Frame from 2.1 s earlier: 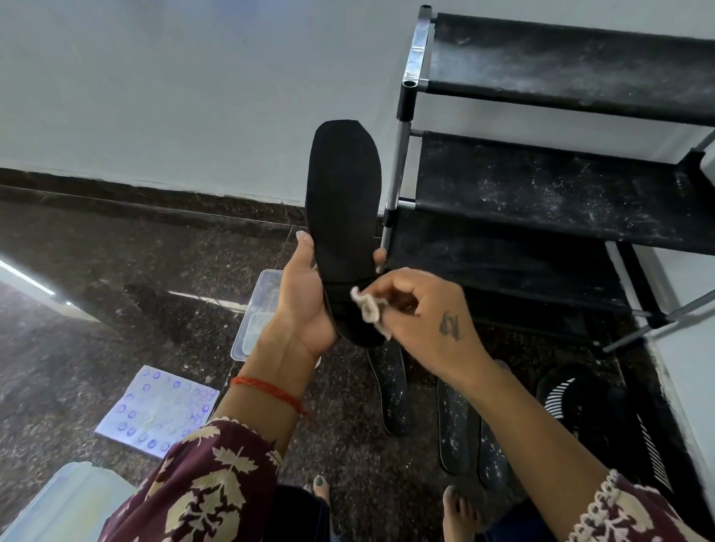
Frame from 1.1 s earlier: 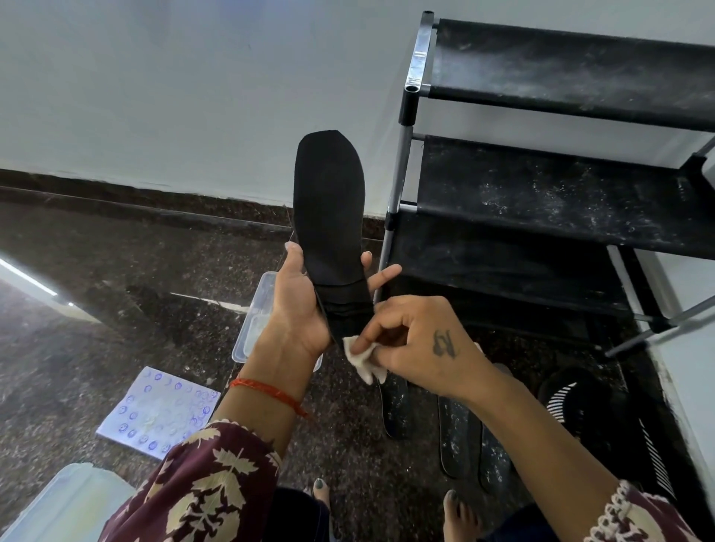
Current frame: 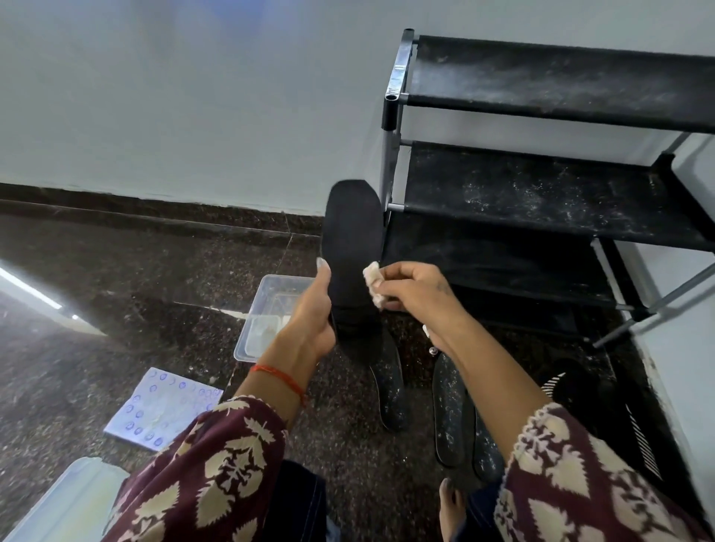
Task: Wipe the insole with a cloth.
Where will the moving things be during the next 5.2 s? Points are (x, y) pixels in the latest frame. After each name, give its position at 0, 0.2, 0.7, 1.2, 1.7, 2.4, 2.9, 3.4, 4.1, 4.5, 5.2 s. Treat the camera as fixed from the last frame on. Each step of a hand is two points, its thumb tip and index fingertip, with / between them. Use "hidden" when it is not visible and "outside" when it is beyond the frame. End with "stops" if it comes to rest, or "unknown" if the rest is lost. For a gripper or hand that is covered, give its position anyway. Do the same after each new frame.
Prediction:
black insole: (352, 268) (352, 294) (352, 352) (335, 375) (334, 361) (336, 380) (336, 380) (336, 380) hidden hidden hidden
black insole with white specks: (388, 378) (388, 378) (388, 378) (388, 378) (380, 346) (391, 344) (438, 351) (404, 376) (435, 349) (447, 344) (433, 341)
small white cloth: (374, 283) (367, 308) (366, 355) (348, 379) (382, 357) (396, 358) (424, 300) (415, 323) (415, 311) (402, 286) (401, 282)
left hand: (321, 259)/(360, 273) (330, 288)/(349, 298) (336, 353)/(336, 348) (324, 382)/(323, 377) (346, 367)/(343, 362) (375, 351)/(377, 355) (374, 279)/(399, 304) (348, 263)/(403, 274) (383, 259)/(441, 277) (391, 267)/(444, 282) (383, 262)/(445, 284)
right hand: (372, 288)/(369, 283) (367, 305)/(364, 303) (358, 345)/(363, 355) (344, 372)/(346, 377) (380, 355)/(379, 356) (394, 349)/(393, 356) (428, 304)/(419, 302) (415, 328)/(409, 324) (427, 306)/(408, 300) (403, 289)/(392, 277) (407, 285)/(395, 271)

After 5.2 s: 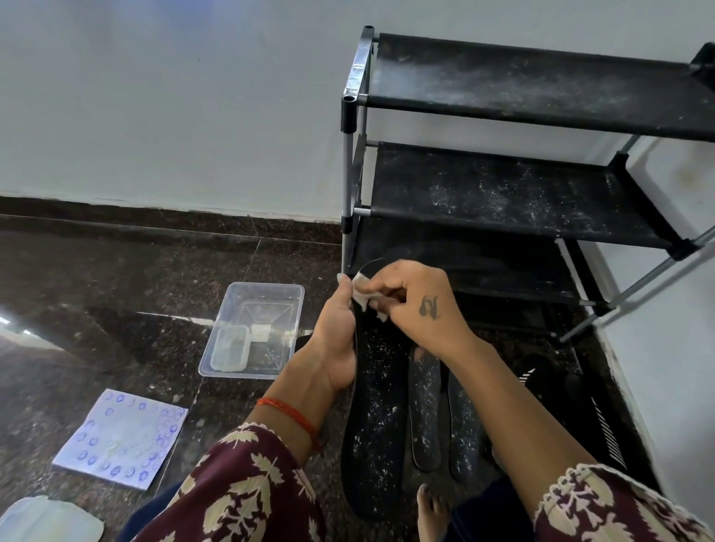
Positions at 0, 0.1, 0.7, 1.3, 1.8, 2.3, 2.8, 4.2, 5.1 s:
black insole with white specks: (379, 389) (378, 385) (377, 392) (375, 391) (377, 390) (376, 383) (375, 382) (375, 377) (374, 350)
small white cloth: (365, 294) (372, 313) (367, 289) (368, 290) (391, 273) (387, 286) (368, 316) (377, 318) (359, 317)
left hand: (346, 272)/(411, 293) (345, 272)/(411, 295) (349, 269)/(418, 300) (348, 270)/(417, 293) (355, 270)/(421, 295) (343, 269)/(410, 293) (346, 270)/(406, 294) (335, 267)/(394, 290) (344, 267)/(406, 294)
right hand: (372, 297)/(359, 282) (384, 309)/(365, 310) (382, 295)/(358, 277) (369, 294)/(363, 276) (408, 280)/(388, 267) (396, 286)/(384, 275) (380, 314)/(360, 310) (393, 311)/(370, 310) (374, 315)/(354, 312)

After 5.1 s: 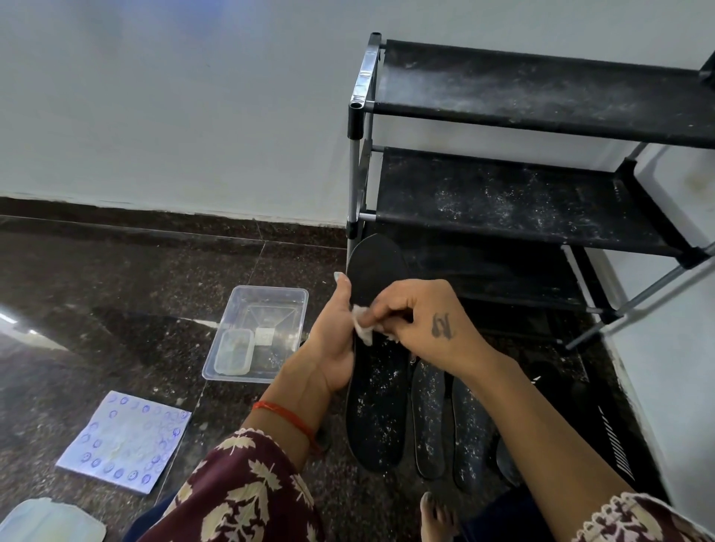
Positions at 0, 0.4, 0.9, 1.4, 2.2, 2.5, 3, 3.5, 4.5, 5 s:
black insole with white specks: (379, 358) (384, 355) (379, 350) (374, 348) (376, 347) (385, 348) (378, 320) (380, 310) (371, 308) (367, 303)
small white cloth: (364, 324) (388, 302) (398, 294) (367, 355) (397, 297) (397, 298) (367, 317) (377, 315) (367, 328) (359, 341)
left hand: (349, 273)/(412, 302) (350, 274)/(422, 300) (342, 270)/(416, 293) (341, 273)/(398, 294) (340, 270)/(403, 293) (351, 268)/(414, 291) (358, 276)/(414, 299) (357, 275)/(412, 296) (346, 270)/(402, 289) (341, 271)/(397, 290)
right hand: (379, 323)/(360, 319) (401, 305)/(386, 296) (405, 300)/(395, 291) (372, 361)/(361, 350) (398, 302)/(394, 289) (401, 300)/(398, 293) (368, 328)/(363, 320) (381, 327)/(374, 316) (370, 336)/(372, 324) (360, 348)/(360, 336)

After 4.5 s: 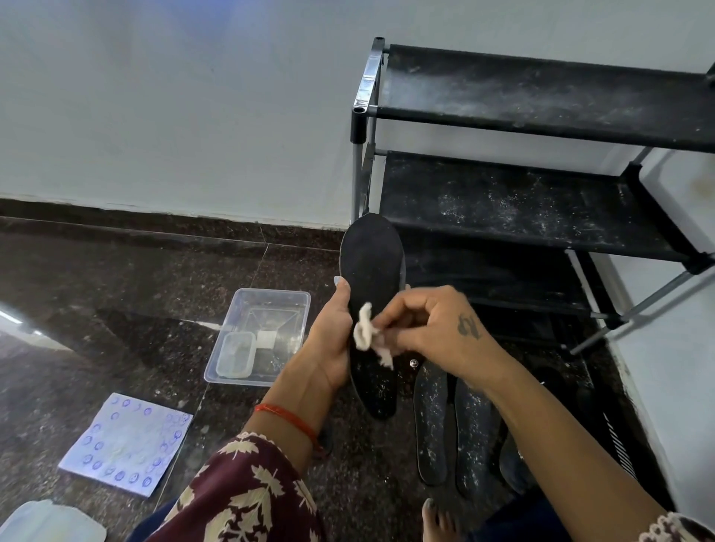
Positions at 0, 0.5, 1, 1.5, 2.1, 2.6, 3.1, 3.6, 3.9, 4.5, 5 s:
black insole with white specks: (373, 313) (369, 307) (382, 302) (374, 287) (372, 290) (375, 287) (379, 288) (374, 294) stops
small white cloth: (369, 333) (361, 346) (397, 305) (372, 360) (370, 365) (363, 347) (380, 322) (384, 369) (371, 330) (384, 324) (387, 372)
left hand: (348, 275)/(404, 294) (343, 275)/(399, 294) (365, 273)/(432, 298) (357, 278)/(411, 296) (352, 279)/(404, 300) (353, 275)/(404, 293) (360, 278)/(409, 292) (356, 280)/(401, 291) (365, 282)/(411, 289) (361, 276)/(408, 285) (353, 272)/(403, 286)
right hand: (372, 341)/(374, 329) (362, 354)/(362, 342) (395, 307)/(398, 302) (381, 357)/(370, 352) (382, 360)/(365, 364) (364, 356)/(354, 340) (393, 325)/(380, 320) (387, 358)/(376, 372) (379, 339)/(364, 323) (402, 321)/(384, 321) (389, 359)/(376, 379)

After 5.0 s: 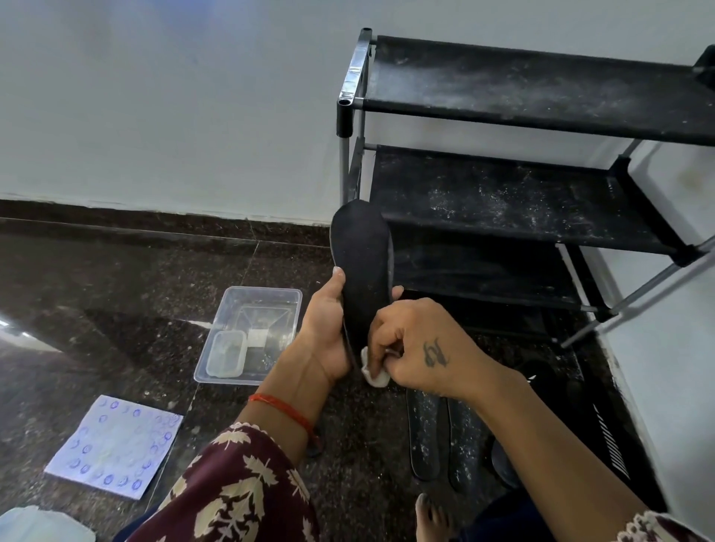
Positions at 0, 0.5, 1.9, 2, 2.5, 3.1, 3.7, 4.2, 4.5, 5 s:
black insole with white specks: (364, 291) (360, 289) (363, 292) (364, 291) (363, 304) (373, 311) (372, 308) (371, 311) (371, 317) (365, 324)
small white cloth: (374, 370) (349, 361) (352, 333) (370, 343) (357, 309) (360, 306) (382, 295) (386, 323) (379, 292) (387, 311)
left hand: (341, 268)/(392, 282) (341, 264)/(387, 275) (333, 254)/(391, 270) (334, 258)/(392, 272) (340, 253)/(400, 268) (345, 257)/(399, 273) (340, 261)/(390, 267) (338, 261)/(396, 272) (346, 258)/(393, 268) (342, 259)/(390, 272)
right hand: (376, 357)/(364, 378) (365, 352)/(347, 359) (370, 331)/(347, 321) (378, 332)/(359, 333) (372, 314)/(353, 299) (373, 312)/(355, 294) (402, 295)/(381, 289) (401, 317)/(381, 319) (396, 296)/(378, 291) (401, 307)/(383, 307)

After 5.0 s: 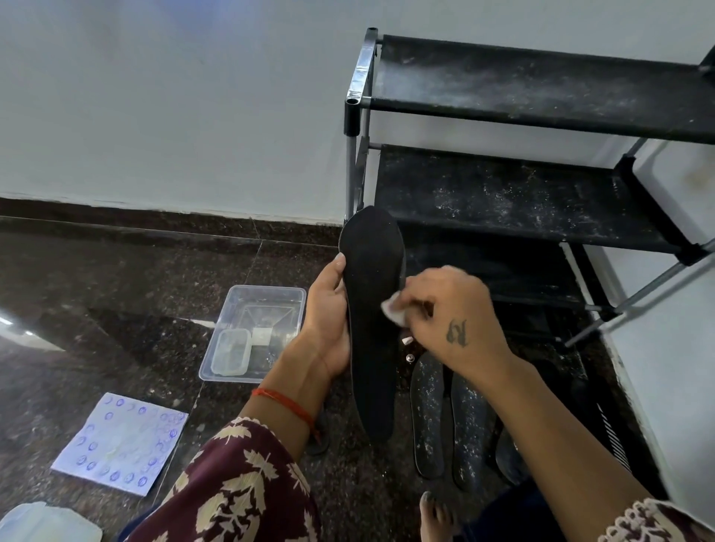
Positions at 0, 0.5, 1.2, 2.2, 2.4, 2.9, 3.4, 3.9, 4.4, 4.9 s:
black insole with white specks: (373, 322) (382, 337) (382, 338) (383, 335) (384, 342) (381, 337) (376, 337) (384, 350) (387, 357) (383, 358)
small white cloth: (394, 308) (370, 323) (376, 325) (412, 292) (385, 291) (397, 307) (403, 357) (377, 307) (389, 291) (420, 279)
left hand: (350, 257)/(398, 270) (350, 257)/(400, 272) (353, 260)/(402, 273) (357, 259)/(413, 274) (361, 265)/(422, 285) (349, 261)/(405, 279) (346, 265)/(390, 284) (359, 264)/(413, 284) (369, 269)/(420, 288) (367, 264)/(417, 277)
right hand: (409, 305)/(391, 305) (384, 323)/(359, 309) (392, 320)/(367, 317) (434, 289)/(406, 283) (398, 302)/(380, 279) (423, 306)/(388, 302) (410, 338)/(392, 353) (393, 313)/(369, 304) (404, 294)/(382, 278) (441, 282)/(416, 271)

